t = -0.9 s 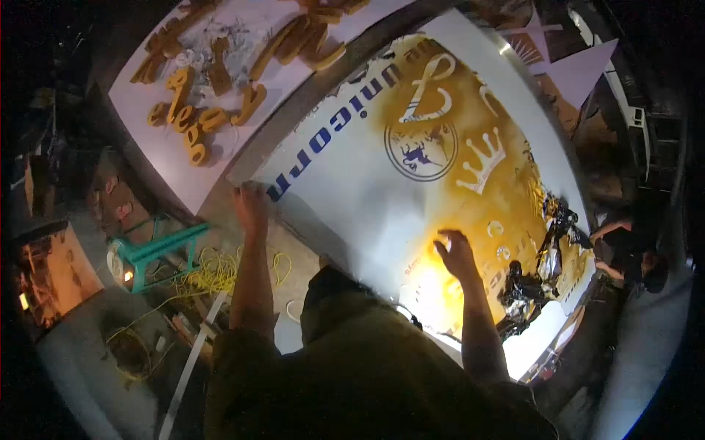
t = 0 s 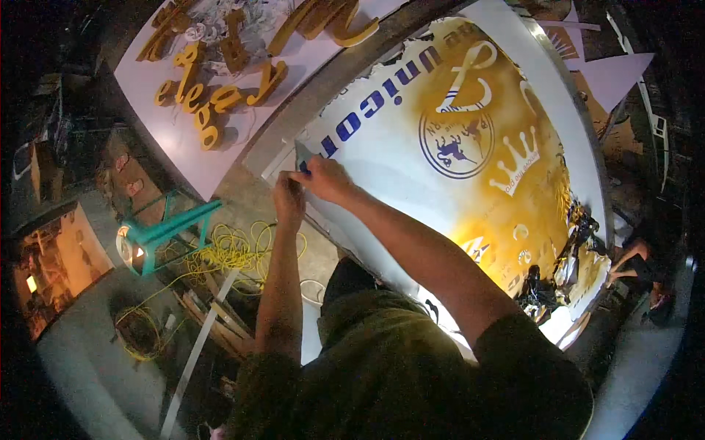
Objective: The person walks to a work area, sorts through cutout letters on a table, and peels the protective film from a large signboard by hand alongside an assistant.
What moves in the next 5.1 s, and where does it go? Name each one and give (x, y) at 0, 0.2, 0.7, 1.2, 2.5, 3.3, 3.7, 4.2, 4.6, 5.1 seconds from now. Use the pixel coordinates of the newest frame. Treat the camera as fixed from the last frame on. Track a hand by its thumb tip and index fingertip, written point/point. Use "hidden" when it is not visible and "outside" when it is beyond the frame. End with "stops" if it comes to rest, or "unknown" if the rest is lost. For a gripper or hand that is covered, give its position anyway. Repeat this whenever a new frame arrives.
left hand: (298, 179)/(296, 179) (295, 185)/(294, 180) (287, 196)/(274, 172) (311, 190)/(296, 172) (298, 191)/(285, 169) (301, 186)/(290, 163) (309, 166)/(303, 141) (315, 165)/(300, 142) (359, 131)/(330, 117) (338, 121)/(337, 120)
right hand: (295, 180)/(310, 172) (280, 172)/(297, 166) (311, 182)/(320, 184) (333, 191)/(351, 182) (310, 163)/(332, 157) (339, 164)/(350, 169) (322, 134)/(338, 137) (348, 147)/(358, 156) (366, 89)/(369, 80) (367, 80)/(365, 79)

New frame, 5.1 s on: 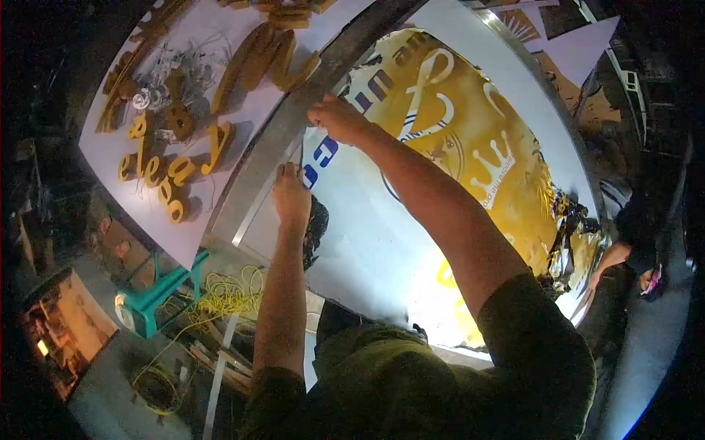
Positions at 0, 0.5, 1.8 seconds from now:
left hand: (299, 171)/(298, 169) (310, 185)/(311, 182) (294, 175)/(288, 163)
right hand: (323, 119)/(320, 119) (329, 129)/(321, 124) (422, 53)/(421, 48)

